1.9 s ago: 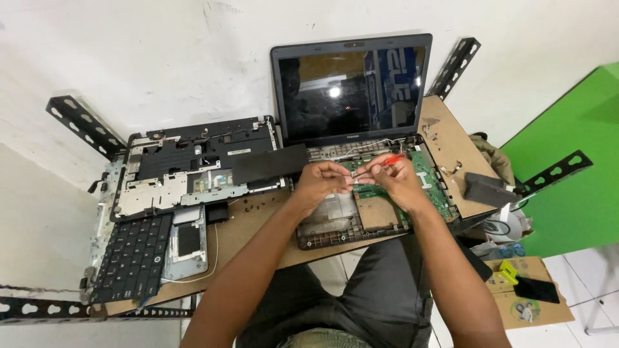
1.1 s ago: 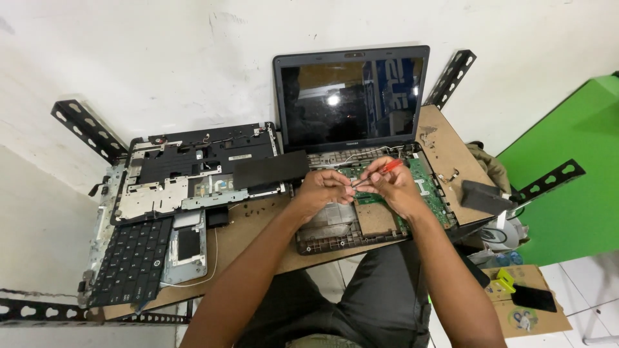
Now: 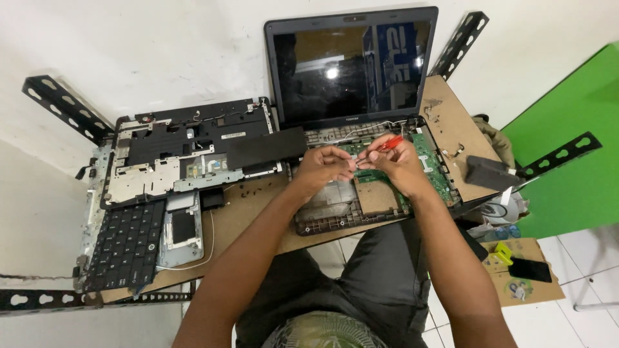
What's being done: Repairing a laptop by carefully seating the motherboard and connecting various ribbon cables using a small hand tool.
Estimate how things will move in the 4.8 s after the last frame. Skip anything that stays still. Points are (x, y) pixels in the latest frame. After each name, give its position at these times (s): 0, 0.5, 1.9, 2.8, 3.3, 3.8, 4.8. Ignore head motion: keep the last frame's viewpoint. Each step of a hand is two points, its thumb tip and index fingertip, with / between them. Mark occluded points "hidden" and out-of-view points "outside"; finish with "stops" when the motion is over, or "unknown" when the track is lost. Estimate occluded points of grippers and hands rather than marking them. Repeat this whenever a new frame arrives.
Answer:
small red-handled screwdriver: (381, 149) (382, 144) (380, 143) (390, 140) (387, 146) stops
left hand: (351, 164)/(352, 157) (347, 162)/(349, 156) (294, 197)/(293, 200) (343, 179)/(340, 184) (341, 161)/(353, 161) (350, 164)/(359, 149) (349, 165)/(357, 155)
right hand: (369, 153)/(369, 148) (372, 144)/(373, 139) (365, 146)/(370, 145) (378, 139)/(381, 139) (373, 145)/(377, 145) stops

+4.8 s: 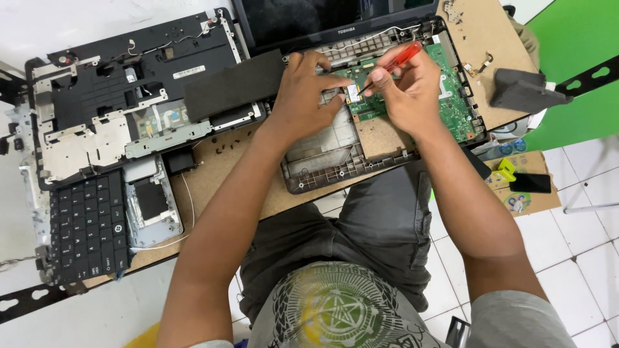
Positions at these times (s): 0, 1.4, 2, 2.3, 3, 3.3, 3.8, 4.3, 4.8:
small red-handled screwdriver: (391, 67) (372, 77) (369, 80) (366, 82) (366, 81) (363, 80) (353, 77) stops
left hand: (342, 96)/(351, 80) (346, 97)/(343, 92) (348, 97)/(344, 90) (348, 97)/(344, 87) (350, 101)/(349, 101) (349, 98)/(340, 105) (347, 101)/(342, 108) (341, 101)/(331, 106) (349, 101)/(340, 107)
right hand: (372, 69)/(377, 65) (351, 84)/(361, 78) (347, 88)/(359, 81) (344, 93)/(358, 83) (343, 91)/(356, 81) (341, 92)/(356, 85) (348, 81)/(341, 73) (331, 89)/(348, 80) (346, 83)/(344, 64)

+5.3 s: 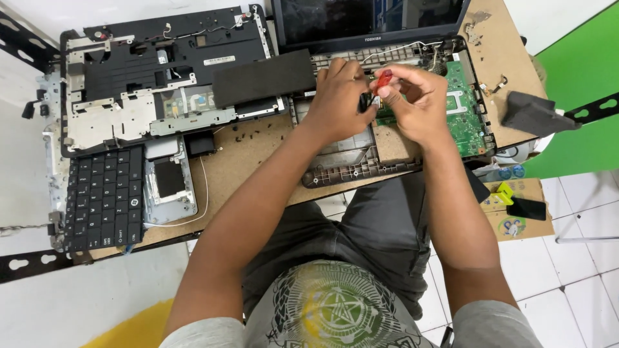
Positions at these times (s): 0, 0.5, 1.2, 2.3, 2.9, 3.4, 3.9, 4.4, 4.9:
small red-handled screwdriver: (380, 85) (381, 86) (386, 81) (376, 85) (381, 84) (387, 81) (396, 78) stops
right hand: (375, 87)/(376, 75) (378, 87)/(380, 75) (379, 82)/(388, 76) (366, 95)/(381, 78) (377, 89)/(374, 89) (377, 89)/(377, 87) (386, 81)/(385, 75) stops

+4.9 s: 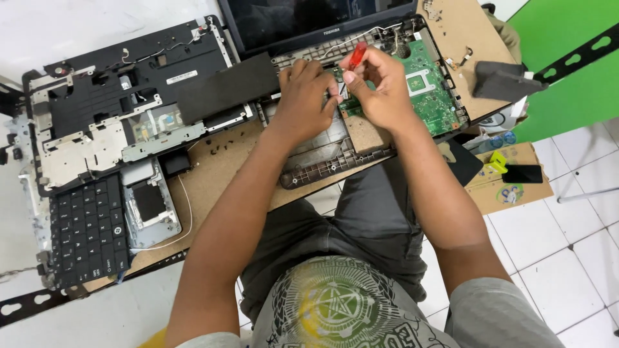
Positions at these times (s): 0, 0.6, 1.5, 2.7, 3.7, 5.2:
small red-handled screwdriver: (352, 65) (356, 63) (355, 57) (356, 62) (363, 59) (377, 49)
small wireless card with white label: (343, 91) (343, 91) hidden (353, 68) (352, 70) (352, 77)
left hand: (336, 100)/(331, 98) (339, 97)/(335, 99) (338, 86)/(342, 94) (253, 143)/(254, 150) (353, 82)/(342, 74) (354, 88)/(336, 83)
right hand: (343, 73)/(342, 70) (346, 71)/(344, 67) (339, 71)/(347, 73) (349, 74)/(356, 63) (355, 76)/(350, 59) (370, 55)/(366, 52)

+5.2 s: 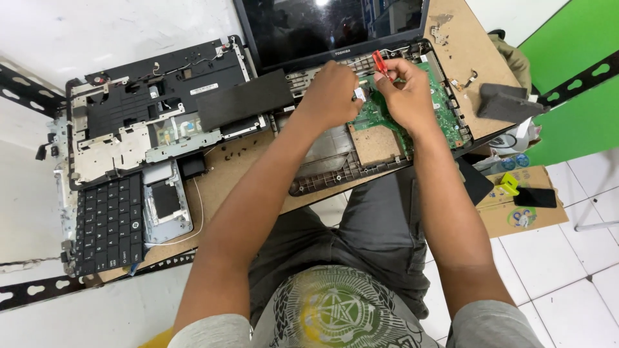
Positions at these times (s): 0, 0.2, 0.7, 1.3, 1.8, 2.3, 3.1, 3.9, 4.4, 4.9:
small red-handled screwdriver: (383, 70) (381, 69) (380, 70) (380, 71) (379, 71) (378, 73) (372, 70) (366, 75) stops
left hand: (361, 104)/(344, 99) (360, 102)/(346, 103) (359, 102)/(352, 96) (359, 104)/(347, 103) (356, 98)/(346, 113) (358, 99)/(345, 114) (355, 106)/(361, 83) (350, 108)/(358, 90) (352, 107)/(357, 93) (352, 105)/(356, 96)
right hand: (376, 75)/(373, 72) (375, 75)/(371, 73) (374, 77)/(370, 74) (375, 77)/(371, 77) (373, 78)/(370, 77) (369, 82)/(369, 80) (357, 98)/(373, 93) (364, 96)/(381, 98) stops

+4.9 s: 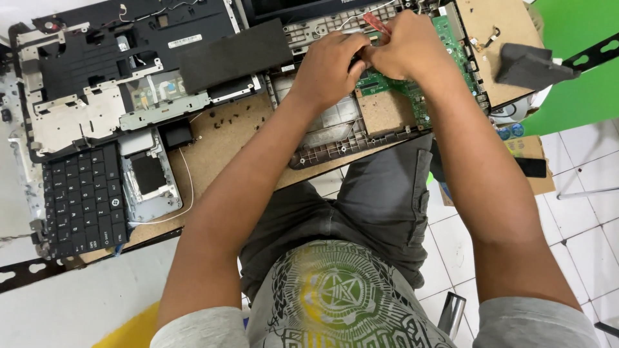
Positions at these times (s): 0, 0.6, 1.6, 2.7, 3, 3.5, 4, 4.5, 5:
small red-handled screwdriver: (379, 26) (382, 27) (382, 26) (380, 27) (390, 24) (393, 22) (374, 19) (377, 24) (376, 32)
left hand: (359, 64)/(365, 54) (362, 68)/(369, 50) (353, 62)/(365, 49) (348, 72)/(369, 57) (354, 72)/(370, 58) (354, 62)/(368, 50) (345, 61)/(361, 45) (344, 63)/(360, 46) (354, 64)/(358, 42)
right hand: (369, 52)/(392, 61) (365, 50)/(392, 58) (365, 58)/(392, 60) (390, 48)/(384, 58) (380, 54)/(389, 58) (373, 48)/(388, 52) (381, 53)/(384, 54) (368, 58)/(392, 52) (365, 61)/(387, 61)

